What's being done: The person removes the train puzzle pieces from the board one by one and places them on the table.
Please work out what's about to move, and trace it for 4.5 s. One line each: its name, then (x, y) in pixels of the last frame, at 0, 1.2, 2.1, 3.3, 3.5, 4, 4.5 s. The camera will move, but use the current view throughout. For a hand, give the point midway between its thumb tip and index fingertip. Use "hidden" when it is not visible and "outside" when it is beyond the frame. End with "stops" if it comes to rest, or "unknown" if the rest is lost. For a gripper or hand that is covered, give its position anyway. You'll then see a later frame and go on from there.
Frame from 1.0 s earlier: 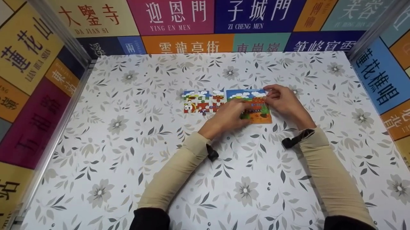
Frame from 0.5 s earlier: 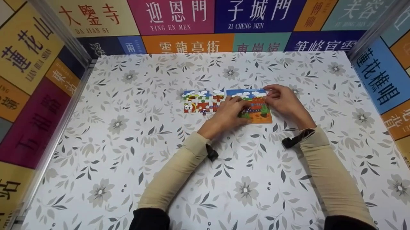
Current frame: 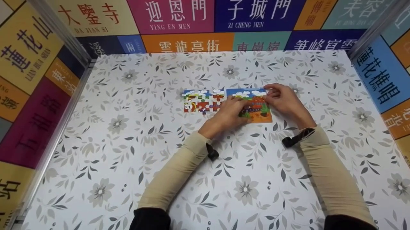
orange puzzle piece with cactus and wheels: (251, 115) (254, 115) (252, 116) (221, 102) (216, 103) (206, 108) (207, 116)
left hand: (256, 109) (257, 110) (257, 117) (226, 98) (221, 100) (212, 105) (211, 114)

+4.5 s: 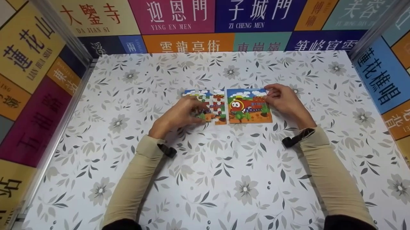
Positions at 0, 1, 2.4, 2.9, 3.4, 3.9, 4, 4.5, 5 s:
corner puzzle piece with green cactus: (236, 117) (236, 117) (237, 117) (237, 117) (238, 116) (235, 113) (233, 111) (214, 103) (197, 106)
left hand: (211, 114) (212, 116) (243, 112) (243, 110) (242, 110) (241, 107) (239, 105) (219, 99) (202, 104)

